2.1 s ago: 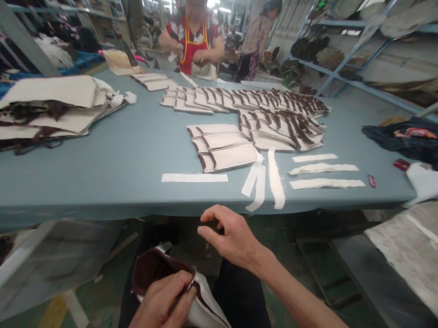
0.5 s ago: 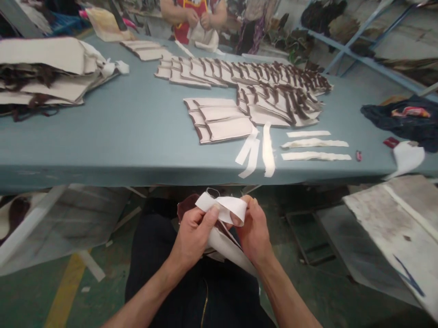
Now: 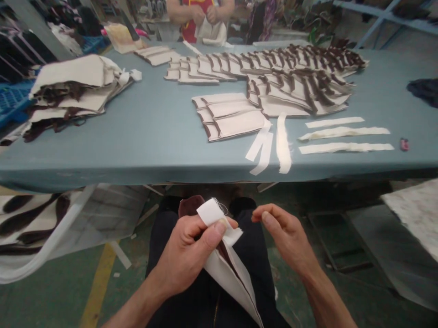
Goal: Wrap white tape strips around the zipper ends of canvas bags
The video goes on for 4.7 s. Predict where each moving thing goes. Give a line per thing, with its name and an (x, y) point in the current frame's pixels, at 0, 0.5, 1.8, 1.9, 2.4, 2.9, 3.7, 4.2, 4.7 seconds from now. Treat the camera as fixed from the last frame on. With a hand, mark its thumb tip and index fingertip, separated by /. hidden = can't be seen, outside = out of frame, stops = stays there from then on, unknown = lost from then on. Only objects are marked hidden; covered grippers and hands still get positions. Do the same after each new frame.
cream canvas bag with brown zipper: (222, 260) (221, 260) (205, 254) (205, 255) (200, 247) (194, 238) (191, 237) (192, 235) (201, 234)
white tape strip: (218, 220) (220, 219) (213, 232) (216, 235) (219, 254) (211, 240) (193, 234) (191, 226) (203, 226)
left hand: (228, 224)/(238, 234) (228, 227)/(228, 246) (187, 211)/(198, 236) (182, 213)/(191, 242) (194, 244)/(195, 252) (200, 221)/(209, 234) (191, 216)/(194, 237) (189, 213)/(194, 231) (197, 221)/(205, 225)
right hand: (258, 212)/(254, 222) (232, 207)/(224, 213) (219, 205)/(215, 216) (216, 211)/(216, 224) (211, 236)/(217, 250) (210, 222)/(219, 230) (197, 217)/(210, 225) (197, 216)/(208, 224) (200, 216)/(213, 224)

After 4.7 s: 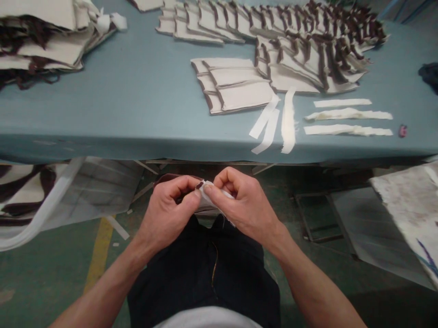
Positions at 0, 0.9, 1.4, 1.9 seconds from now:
cream canvas bag with brown zipper: (204, 205) (210, 215) (210, 224) (211, 218)
white tape strip: (211, 194) (222, 212) (229, 230) (221, 223)
left hand: (200, 192)/(207, 197) (205, 190)/(211, 199) (211, 197)/(217, 211) (207, 186)/(206, 199)
right hand: (203, 187)/(216, 196) (212, 171)/(222, 194) (219, 195)/(215, 161) (200, 198)/(223, 196)

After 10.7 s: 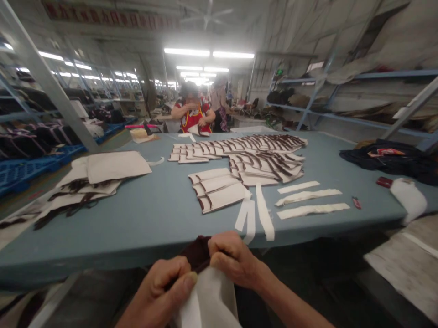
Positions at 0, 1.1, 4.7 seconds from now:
cream canvas bag with brown zipper: (209, 293) outside hidden
white tape strip: (192, 308) (178, 302) hidden
left hand: (192, 276)/(174, 305) (168, 262)/(147, 298) (112, 287)/(113, 278)
right hand: (202, 262)/(221, 273) (181, 291)/(187, 288) (194, 310)/(195, 315)

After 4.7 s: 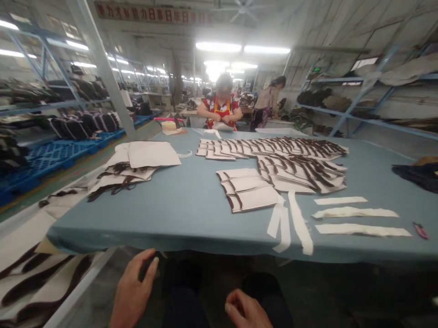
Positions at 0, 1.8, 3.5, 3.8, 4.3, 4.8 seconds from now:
cream canvas bag with brown zipper: (255, 199) (255, 195) (211, 274) (249, 282) (261, 297) (249, 313)
left hand: (155, 262)/(154, 254) (239, 193)/(236, 194) (196, 261)/(195, 272) (222, 267)/(226, 301) (242, 290)/(244, 284) (243, 310)/(250, 324)
right hand: (226, 301)/(226, 306) (254, 207)/(256, 202) (254, 244)/(250, 228) (274, 298)/(263, 297) (290, 309)/(281, 312) (251, 322)/(258, 321)

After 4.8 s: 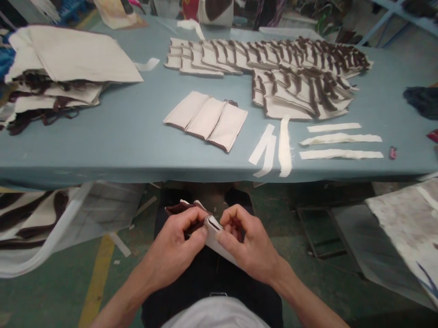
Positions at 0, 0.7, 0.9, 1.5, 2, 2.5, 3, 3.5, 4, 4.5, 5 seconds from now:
cream canvas bag with brown zipper: (211, 230) (226, 235) (220, 222) (221, 217) (209, 211) (196, 226) (203, 210) (221, 211) (232, 208) (236, 196) (240, 200)
white tape strip: (269, 156) (269, 156) (269, 156) (269, 156) (269, 156) (269, 156) (269, 156) (269, 156) (269, 156) (268, 152) (299, 127)
left hand: (207, 227)/(213, 235) (217, 223)/(220, 236) (217, 219)/(226, 231) (226, 227)/(232, 229) (206, 200)/(203, 220) (201, 216)/(198, 235) (215, 215)/(213, 227) (217, 191)/(220, 207) (231, 193)/(226, 199) (263, 163)/(258, 157) (266, 162)/(259, 155)
right hand: (214, 234)/(222, 232) (221, 226)/(230, 234) (226, 220)/(233, 229) (222, 227)/(232, 226) (205, 227)/(212, 230) (205, 234)/(215, 244) (210, 225)/(224, 233) (225, 215)/(226, 218) (269, 156)/(274, 158) (277, 153)/(275, 158) (321, 120)/(317, 127)

